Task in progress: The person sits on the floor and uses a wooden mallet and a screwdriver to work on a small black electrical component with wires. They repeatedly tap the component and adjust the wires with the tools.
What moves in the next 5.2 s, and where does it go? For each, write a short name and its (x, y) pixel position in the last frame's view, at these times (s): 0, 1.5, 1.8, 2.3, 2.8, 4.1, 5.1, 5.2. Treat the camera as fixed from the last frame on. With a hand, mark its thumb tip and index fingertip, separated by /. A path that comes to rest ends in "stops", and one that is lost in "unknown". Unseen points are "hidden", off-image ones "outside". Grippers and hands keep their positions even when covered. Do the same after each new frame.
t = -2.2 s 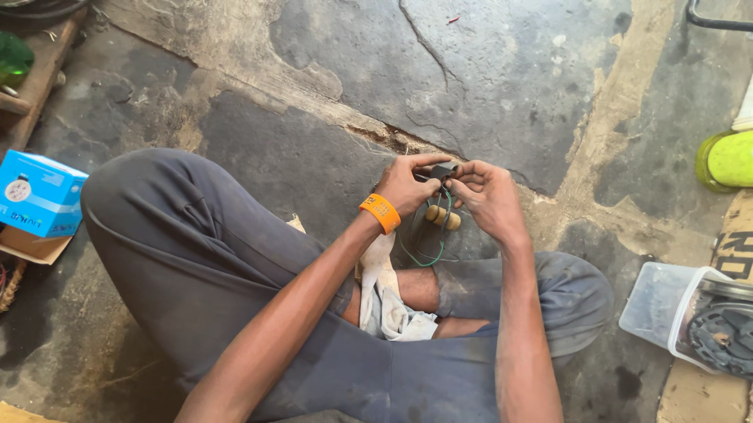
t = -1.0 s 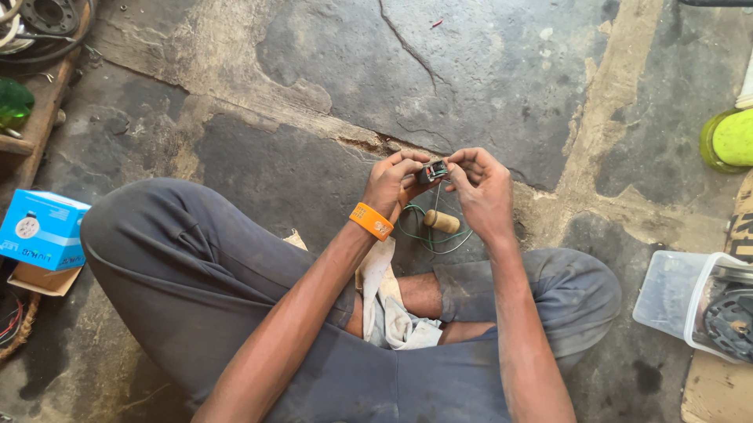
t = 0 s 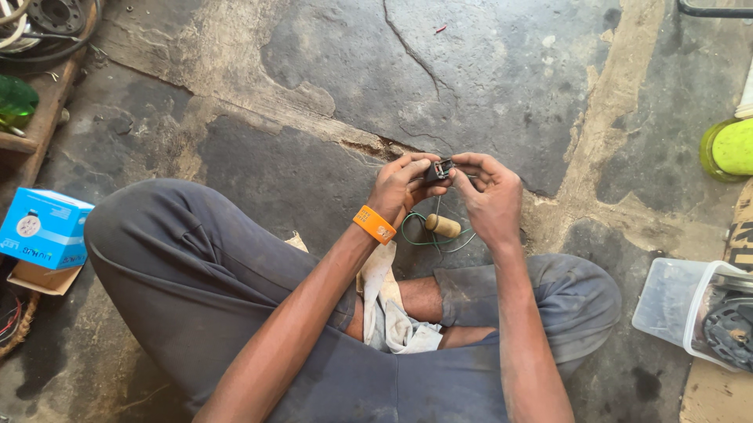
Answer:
small black electrical component with green wires: (439, 170) (423, 204) (415, 199) (402, 184) (420, 186) (430, 213) (429, 225) (430, 227)
screwdriver with mallet-like wooden handle: (444, 226) (449, 237) (500, 213) (508, 156) (513, 162) (512, 198) (498, 241) (494, 224)
left hand: (423, 157)/(437, 157) (413, 172)/(421, 210) (404, 167)/(414, 206) (392, 153)/(404, 188) (412, 158)/(422, 190) (417, 189)/(431, 212) (417, 202)/(432, 225) (417, 204)/(432, 226)
right hand: (456, 168)/(457, 155) (445, 251)/(441, 229) (518, 212)/(501, 173) (497, 177)/(489, 173) (487, 185)/(488, 174) (479, 220)/(483, 208) (468, 233)/(474, 221) (470, 235)/(476, 223)

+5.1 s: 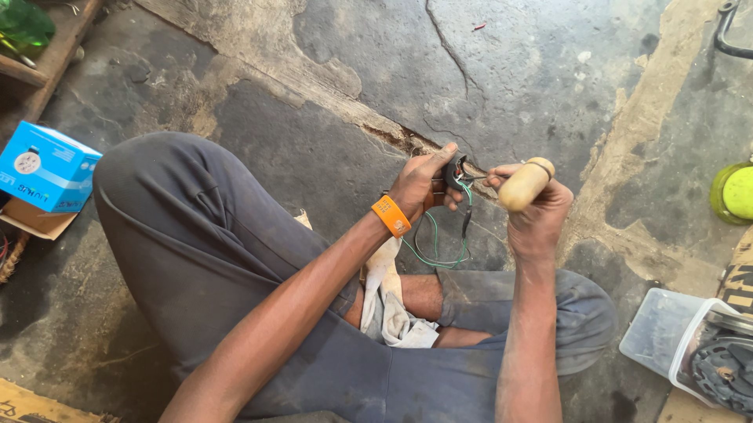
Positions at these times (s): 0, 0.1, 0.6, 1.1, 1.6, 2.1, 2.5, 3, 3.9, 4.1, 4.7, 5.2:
small black electrical component with green wires: (455, 172) (456, 173) (458, 176) (457, 177) (457, 176) (458, 175) (463, 180) (467, 182) (466, 173) stops
screwdriver with mallet-like wooden handle: (525, 184) (525, 168) (531, 204) (554, 191) (552, 198) (548, 181) (565, 180) (568, 162) (561, 177) (556, 174) (544, 179) (548, 186)
left hand: (448, 146)/(457, 173) (449, 147)/(457, 174) (451, 149)/(461, 176) (451, 151)/(462, 177) (446, 155)/(471, 171) (446, 155)/(473, 168) (452, 161)/(478, 174) (457, 163)/(482, 176) (469, 185)/(481, 175) (468, 182)/(476, 163) (468, 177)/(474, 177) (468, 176)/(476, 164)
right hand: (494, 181)/(501, 170) (495, 182)/(504, 171) (488, 184)/(505, 179) (492, 182)/(510, 178) (497, 180)/(501, 172) (499, 176)/(508, 170) (496, 178)/(510, 173) (499, 175)/(517, 174) (496, 181)/(501, 168) (495, 184)/(500, 172) (485, 187)/(487, 175) (486, 186)/(493, 175)

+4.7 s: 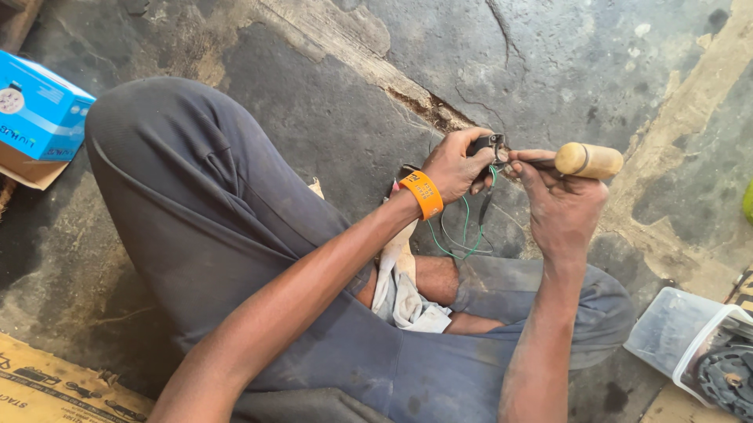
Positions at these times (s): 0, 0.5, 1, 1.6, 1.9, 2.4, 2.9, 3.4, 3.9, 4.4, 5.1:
small black electrical component with green wires: (489, 149) (491, 146) (502, 153) (509, 155) (511, 157) (509, 159) (502, 156) (499, 158) (498, 161) (492, 159) (490, 153)
screwdriver with mallet-like wooden handle: (588, 161) (592, 170) (583, 188) (607, 207) (611, 188) (633, 189) (628, 184) (626, 191) (621, 192) (613, 190) (602, 195)
left hand: (498, 152)/(504, 153) (498, 152)/(507, 138) (508, 158)/(519, 142) (513, 163)/(526, 148) (516, 167)/(527, 152) (513, 170)/(524, 155) (507, 164)/(516, 149) (505, 166)/(513, 151) (505, 171)/(514, 158) (498, 169)/(505, 147) (493, 165)/(498, 144)
right hand: (519, 166)/(523, 152) (521, 164)/(530, 153) (532, 169)/(544, 161) (539, 172)/(563, 171) (539, 169)/(563, 169) (537, 171)/(559, 175) (531, 182)/(546, 171) (532, 182)/(540, 172) (528, 178)/(537, 172) (520, 178)/(527, 174) (517, 164)/(527, 167)

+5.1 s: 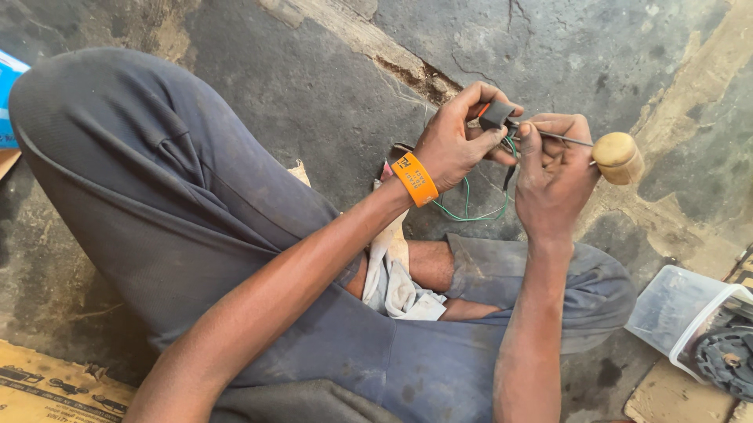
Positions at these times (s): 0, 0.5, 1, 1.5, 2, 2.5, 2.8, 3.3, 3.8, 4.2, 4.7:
small black electrical component with green wires: (498, 116) (492, 115) (489, 121) (487, 123) (489, 118) (484, 114) (484, 113) (486, 120) (483, 122) (484, 132) (487, 135)
screwdriver with mallet-like wooden handle: (618, 157) (623, 152) (618, 145) (612, 144) (603, 155) (606, 163) (605, 165) (612, 112) (673, 109) (653, 110) (615, 96)
left hand: (501, 130)/(506, 106) (504, 119)/(506, 98) (497, 128)/(506, 106) (495, 130)/(507, 108) (491, 128)/(509, 105) (486, 132)/(499, 105) (491, 132)/(500, 108) (489, 135)/(499, 112) (484, 131)/(501, 106) (486, 134)/(500, 136) (492, 136)/(502, 143)
right hand: (527, 127)/(538, 130) (526, 131)/(536, 128) (515, 148)/(522, 136) (511, 154)/(518, 141) (510, 148)/(516, 143) (513, 134)/(526, 132) (512, 128)/(526, 131) (510, 124)/(525, 131) (545, 119)/(552, 124) (532, 119)/(544, 109) (523, 129)/(543, 112)

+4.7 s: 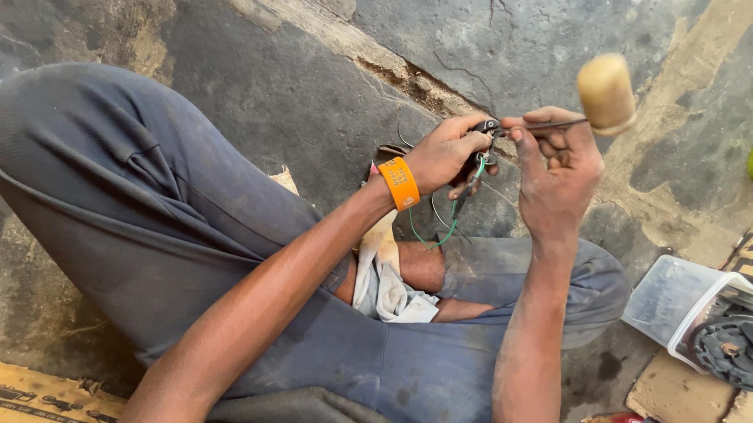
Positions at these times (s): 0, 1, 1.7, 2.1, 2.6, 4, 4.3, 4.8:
small black electrical component with green wires: (485, 136) (487, 140) (492, 141) (494, 140) (502, 148) (502, 152) (498, 153) (494, 139)
screwdriver with mallet-like wooden handle: (607, 95) (619, 98) (623, 119) (621, 122) (620, 111) (643, 139) (641, 151) (640, 172)
left hand: (490, 138)/(500, 144) (492, 142)/(510, 145) (491, 144)/(509, 147) (492, 144)/(513, 147) (498, 151)/(522, 150) (499, 153)/(522, 152) (497, 152)/(515, 158) (490, 135)/(507, 136)
right hand: (519, 130)/(538, 114) (532, 126)/(533, 107) (532, 122)/(537, 116) (533, 122)/(542, 113) (527, 120)/(543, 123) (526, 120)/(555, 142) (510, 131)/(539, 139) (521, 144)/(544, 132)

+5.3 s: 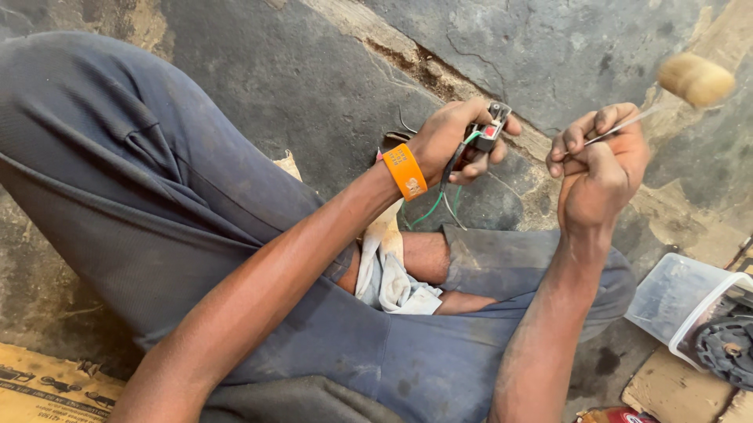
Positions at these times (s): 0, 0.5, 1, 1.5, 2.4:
small black electrical component with green wires: (489, 128) (492, 127) (496, 124) (497, 114) (496, 125)
screwdriver with mallet-like wooden handle: (695, 80) (680, 26) (674, 82) (629, 84) (618, 108)
left hand: (484, 113)/(513, 132) (483, 120)/(515, 106) (490, 120)/(512, 113) (490, 113)/(509, 109) (498, 124)/(512, 127)
right hand: (582, 146)/(601, 129) (636, 121)/(615, 115) (566, 105)/(598, 86) (538, 101)/(548, 92) (534, 119)/(536, 109)

